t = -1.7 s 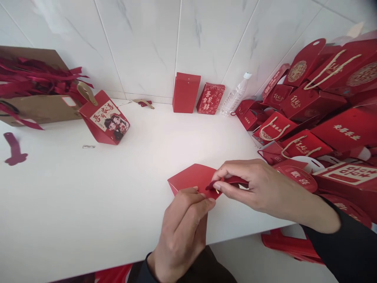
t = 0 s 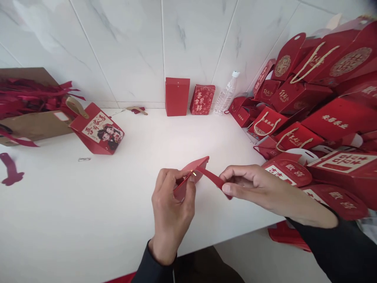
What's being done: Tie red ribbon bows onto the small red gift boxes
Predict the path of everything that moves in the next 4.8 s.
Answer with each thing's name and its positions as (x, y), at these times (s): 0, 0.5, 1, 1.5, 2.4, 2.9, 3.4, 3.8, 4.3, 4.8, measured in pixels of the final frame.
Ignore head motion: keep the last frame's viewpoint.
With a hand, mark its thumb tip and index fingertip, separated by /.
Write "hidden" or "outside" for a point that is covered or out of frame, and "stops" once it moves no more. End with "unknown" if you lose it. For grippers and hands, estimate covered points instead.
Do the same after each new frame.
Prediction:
red gift box with window: (191, 175) (189, 179) (187, 182) (187, 180) (186, 181) (184, 183) (184, 182) (185, 183) (187, 184) (188, 185)
dark red ribbon strap: (212, 178) (201, 160) (196, 159) (197, 160) (193, 157) (191, 155) (192, 157) (194, 158) stops
left hand: (189, 176)/(191, 177) (189, 175)/(189, 170) (186, 173)/(184, 168) (185, 168)/(185, 168) (185, 163)/(184, 166) (183, 163)/(183, 164) (184, 163)/(184, 165) (186, 168)/(185, 167) (186, 170)/(186, 168) (187, 172)/(188, 168)
right hand: (219, 188)/(222, 193) (203, 163)/(199, 160) (195, 167)/(200, 161) (198, 167)/(198, 166) (191, 167)/(193, 163) (191, 161)/(191, 159) (190, 162)/(191, 162) (190, 161)/(194, 166) (191, 168)/(192, 167) (191, 166)/(195, 168)

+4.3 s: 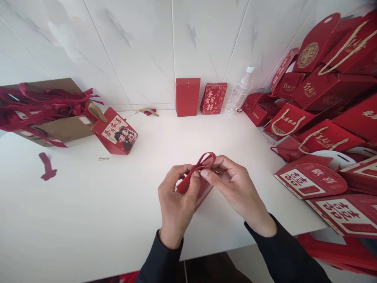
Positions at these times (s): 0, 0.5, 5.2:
left hand: (197, 172)/(198, 170) (199, 174)/(200, 171) outside
right hand: (202, 170)/(203, 169) (202, 169)/(207, 171) (198, 181)/(195, 182)

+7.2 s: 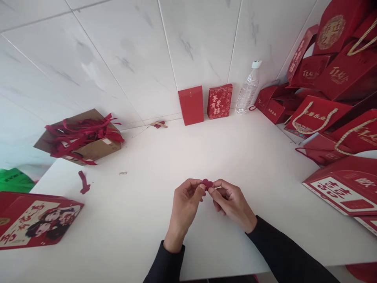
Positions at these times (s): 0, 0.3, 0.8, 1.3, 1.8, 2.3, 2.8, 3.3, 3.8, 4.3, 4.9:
dark red ribbon strap: (207, 185) (209, 185) (210, 189) (207, 190) (210, 189) (210, 190) (209, 185) (207, 181) (271, 276) (269, 237) (250, 229)
red gift box with window: (191, 105) (191, 105) (191, 105) (191, 105) (191, 105) (191, 105) (191, 105) (191, 121) (217, 216) (214, 216) (213, 227)
left hand: (206, 183)/(207, 185) (205, 185)/(206, 179) (209, 192)/(213, 188) (205, 194)/(212, 192) (203, 193)/(210, 192) (200, 189)/(206, 193) (186, 114)/(178, 106) (185, 116)/(181, 111) (211, 238)/(207, 245) (208, 248)/(223, 240) (204, 239)/(207, 229)

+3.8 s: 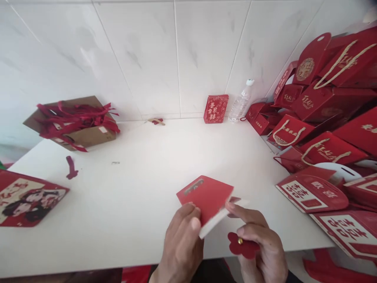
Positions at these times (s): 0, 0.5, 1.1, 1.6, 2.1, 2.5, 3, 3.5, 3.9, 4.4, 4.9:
dark red ribbon strap: (243, 245) (243, 219) (229, 212) (211, 202) (245, 207) (258, 213) (266, 210) (234, 209) (224, 210) (216, 213) (213, 213)
red gift box with window: (205, 201) (201, 204) (200, 211) (194, 215) (206, 217) (209, 217) (207, 218) (198, 206) stops
left hand: (197, 221)/(196, 217) (193, 230)/(208, 220) (192, 220)/(196, 210) (189, 210)/(194, 208) (221, 229)/(227, 227) (228, 232)/(234, 232) (222, 234)/(230, 231) (194, 214)/(196, 213) (198, 215)/(199, 218) (205, 223)/(212, 221) (204, 223)/(209, 222)
right hand: (242, 241)/(240, 239) (238, 219)/(233, 214) (224, 211)/(218, 203) (216, 203)/(209, 199) (235, 208)/(237, 204) (246, 212)/(249, 207) (256, 211)/(257, 210) (223, 207)/(223, 206) (216, 207)/(216, 204) (220, 206)/(211, 208) (220, 208)/(215, 209)

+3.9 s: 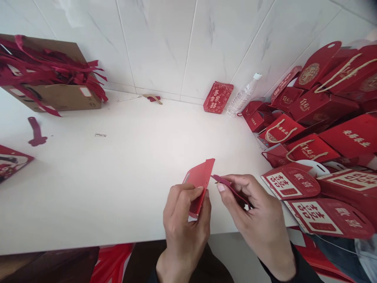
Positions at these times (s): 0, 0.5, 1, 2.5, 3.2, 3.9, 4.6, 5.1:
dark red ribbon strap: (230, 188) (220, 191) (218, 191) (229, 174) (213, 158) (209, 159) stops
left hand: (201, 193)/(205, 195) (207, 201)/(218, 198) (206, 201)/(215, 199) (200, 182)/(208, 175) (198, 172)/(203, 167) (197, 167)/(201, 164) (196, 163)/(199, 162) (195, 163)/(200, 163)
right hand: (223, 185)/(221, 183) (226, 184)/(216, 187) (227, 186)/(219, 188) (238, 178)/(222, 164) (213, 164)/(212, 163) (208, 168)/(211, 163) (205, 165)/(208, 163) (205, 163)/(205, 162)

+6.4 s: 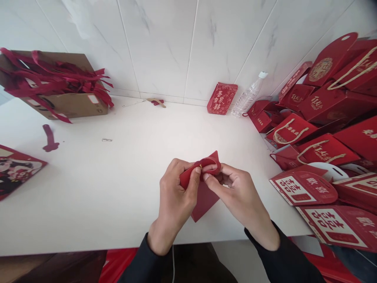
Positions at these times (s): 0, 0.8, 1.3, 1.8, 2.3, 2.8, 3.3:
red gift box with window: (203, 189) (202, 180) stops
right hand: (204, 175)/(202, 176) (206, 173)/(205, 175) (209, 171)/(208, 168) (209, 168)/(206, 165) (210, 167)/(213, 167) (207, 170)/(211, 167) (208, 168)/(209, 166)

